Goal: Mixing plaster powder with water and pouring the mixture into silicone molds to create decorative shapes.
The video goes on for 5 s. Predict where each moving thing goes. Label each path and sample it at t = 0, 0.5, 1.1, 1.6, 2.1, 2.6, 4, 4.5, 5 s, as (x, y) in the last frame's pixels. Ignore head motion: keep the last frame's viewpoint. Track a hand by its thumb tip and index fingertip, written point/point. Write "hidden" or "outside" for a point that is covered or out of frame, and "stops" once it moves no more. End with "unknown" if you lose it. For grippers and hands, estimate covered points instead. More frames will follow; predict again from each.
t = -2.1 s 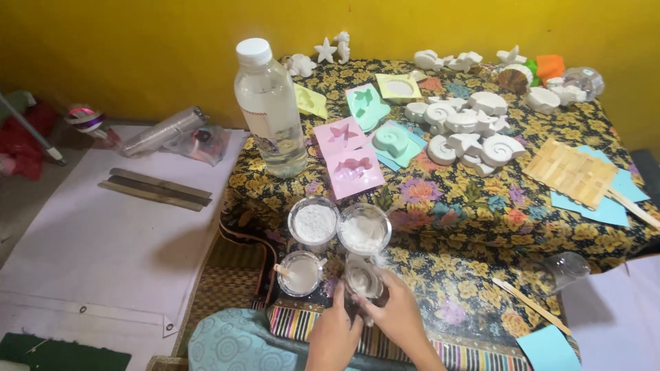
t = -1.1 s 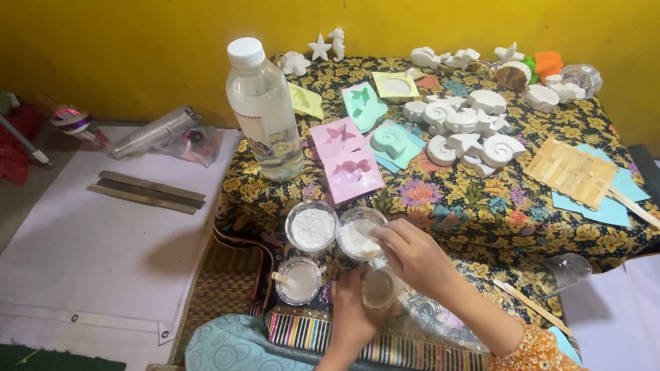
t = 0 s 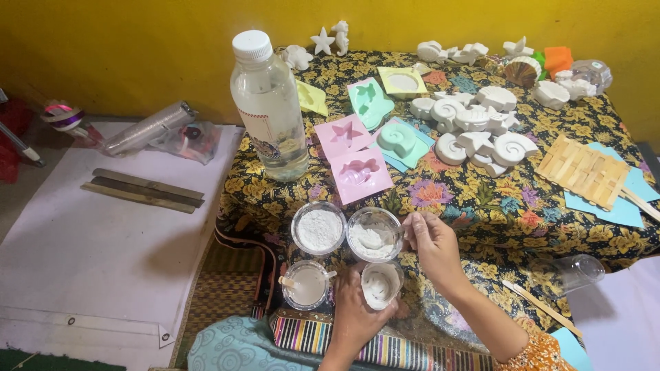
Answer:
clear plastic spoon: (393, 233) (398, 226) (403, 278) (389, 229) (387, 231) (388, 231) (388, 291) (384, 229) (393, 229)
left hand: (395, 302)/(366, 265) (402, 303)/(373, 279) (400, 302)/(370, 272) (400, 312)/(370, 273) (392, 305)/(365, 266) (393, 306)/(364, 267) (400, 308)/(371, 275) stops
right hand: (414, 217)/(403, 228) (438, 207)/(424, 219) (431, 270)/(418, 275) (421, 241)/(410, 235) (401, 226)/(394, 238) (406, 222)/(395, 232) (401, 323)/(388, 311) (404, 229)/(393, 225) (427, 213)/(413, 223)

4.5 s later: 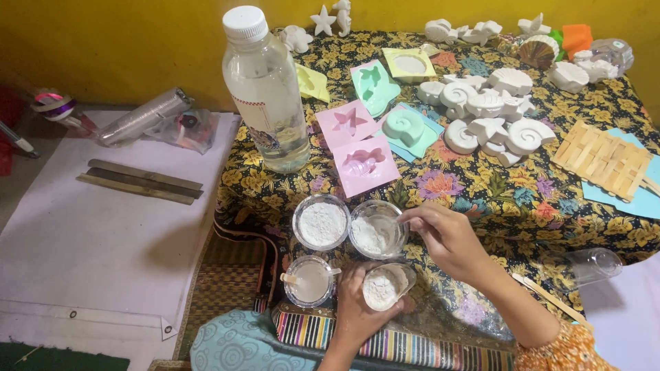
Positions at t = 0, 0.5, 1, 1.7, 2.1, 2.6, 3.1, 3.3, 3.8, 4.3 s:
clear plastic spoon: (393, 224) (402, 223) (419, 247) (403, 229) (404, 222) (410, 292) (395, 221) (403, 216) stops
clear plastic water bottle: (266, 97) (266, 97) (266, 97) (266, 97) (266, 97) (266, 97) (266, 97) (266, 97) (267, 102) (394, 154)
white bottle cap: (244, 23) (244, 23) (244, 23) (244, 23) (244, 23) (244, 23) (244, 23) (244, 23) (246, 27) (440, 4)
right hand: (413, 222)/(401, 218) (437, 205)/(422, 215) (471, 226)/(452, 241) (424, 224)/(413, 227) (438, 207)/(424, 218) (456, 308)/(428, 310) (415, 204)/(402, 206) (411, 178)/(435, 147) (246, 124)/(276, 62) (360, 227)/(390, 104)

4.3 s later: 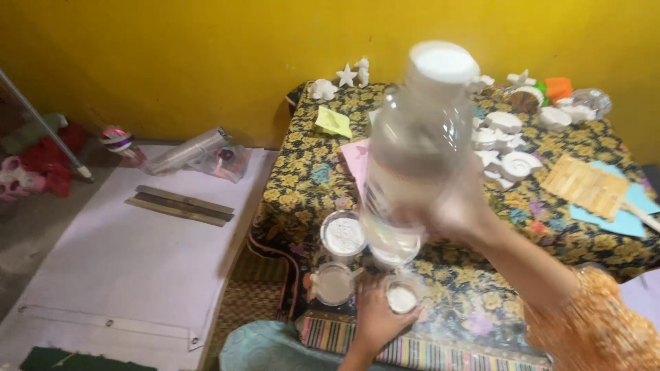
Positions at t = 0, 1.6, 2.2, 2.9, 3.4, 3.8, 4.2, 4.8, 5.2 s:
clear plastic water bottle: (412, 165) (499, 333) (508, 343) (492, 343) (484, 339) (484, 335) (484, 341) (482, 326) (494, 303)
white bottle cap: (441, 67) (527, 301) (364, 342) (371, 328) (370, 327) (371, 325) (370, 326) (380, 326) (423, 287)
left hand: (420, 309)/(397, 282) (557, 308)/(535, 278) (346, 325)/(377, 337) (362, 318)/(384, 307) (361, 317)/(386, 306) (363, 315)/(390, 311) (361, 314)/(391, 316) (377, 325)/(398, 322) (440, 306)/(424, 270)
right hand: (389, 217)/(409, 129) outside outside/(499, 303) (484, 370)/(469, 315) (493, 370)/(466, 315) outside/(466, 311) outside/(468, 317) (488, 366)/(463, 296) (479, 345)/(478, 280)

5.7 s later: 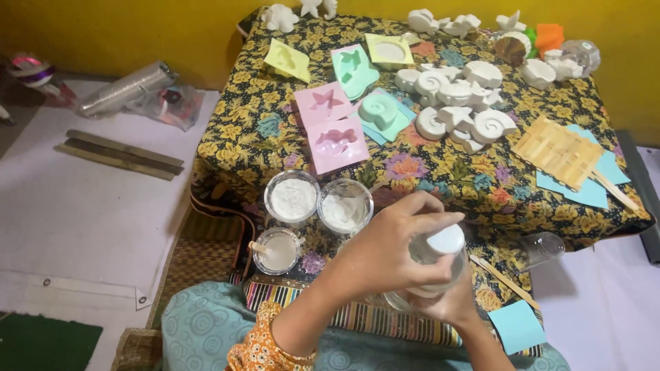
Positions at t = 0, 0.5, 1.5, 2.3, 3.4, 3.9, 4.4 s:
clear plastic water bottle: (428, 273) (433, 302) (248, 73) stops
white bottle cap: (444, 240) (434, 275) outside stops
wooden stirring stick: (261, 249) (261, 249) (261, 249) hidden (305, 249) (306, 243) (312, 248)
left hand: (448, 266)/(457, 219) (470, 310)/(500, 218) (306, 271)/(265, 235) (301, 264)/(290, 243) (303, 264)/(285, 238) stops
right hand: (417, 304)/(445, 236) (472, 243)/(418, 241) (223, 94)/(250, 29) (275, 248)/(270, 247) (324, 256)/(325, 244) (334, 258)/(336, 253) (343, 257)/(337, 245)

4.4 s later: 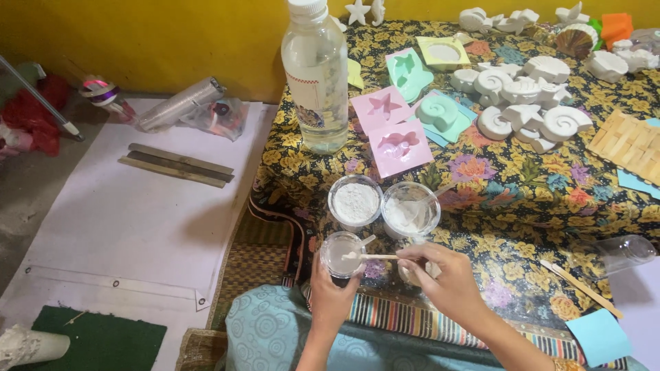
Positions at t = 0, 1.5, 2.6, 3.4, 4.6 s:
small plastic mixing cup: (415, 268) (419, 264) (421, 268) (428, 269) (422, 259)
clear plastic water bottle: (317, 81) (317, 81) (317, 81) (317, 78) (550, 313)
white bottle cap: (307, 6) hidden hidden (304, 0) outside
wooden stirring stick: (373, 257) (425, 265) (429, 276) (435, 251) (435, 251)
left hand: (361, 271)/(337, 246) (431, 294)/(402, 248) (428, 294)/(402, 247) (440, 295)/(415, 252) (659, 313)/(658, 237)
right hand: (407, 266)/(399, 254) (436, 267)/(429, 266) (448, 274)/(441, 277) (303, 126)/(352, 33) outside/(542, 295)

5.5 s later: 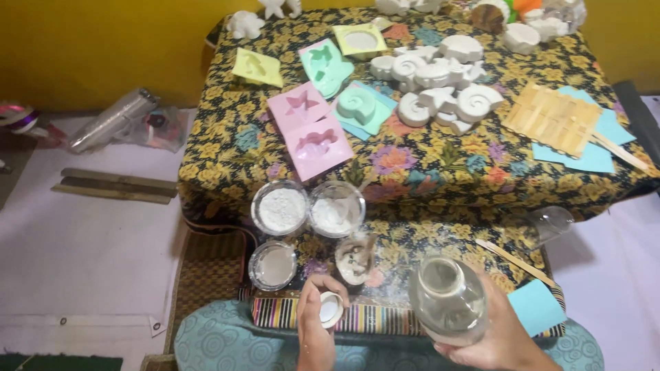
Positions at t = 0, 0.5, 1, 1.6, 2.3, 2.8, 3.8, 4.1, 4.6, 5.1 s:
clear plastic water bottle: (450, 304) (435, 309) (428, 301) (428, 299) (473, 281) (455, 297) (438, 291) (440, 291) (429, 276) (417, 246)
white bottle cap: (328, 309) (328, 291) (328, 293) (331, 298) (331, 295) (338, 291) (340, 293) (340, 292) (343, 301) (367, 206)
left hand: (312, 291)/(338, 290) (315, 282)/(329, 278) (318, 284)/(328, 279) (321, 296)/(331, 282) (323, 295)/(331, 277) (326, 284)/(337, 270) (330, 288)/(340, 276) (329, 287)/(341, 275) (340, 305)/(350, 287) (375, 236)/(384, 173)
right hand: (440, 347)/(443, 269) (434, 353)/(422, 278) (433, 342)/(419, 272) (424, 345)/(409, 261) (461, 325)/(464, 244) (461, 334)/(447, 255) (437, 324)/(411, 259) (440, 323)/(416, 257) (426, 322)/(410, 239) (393, 292)/(386, 205)

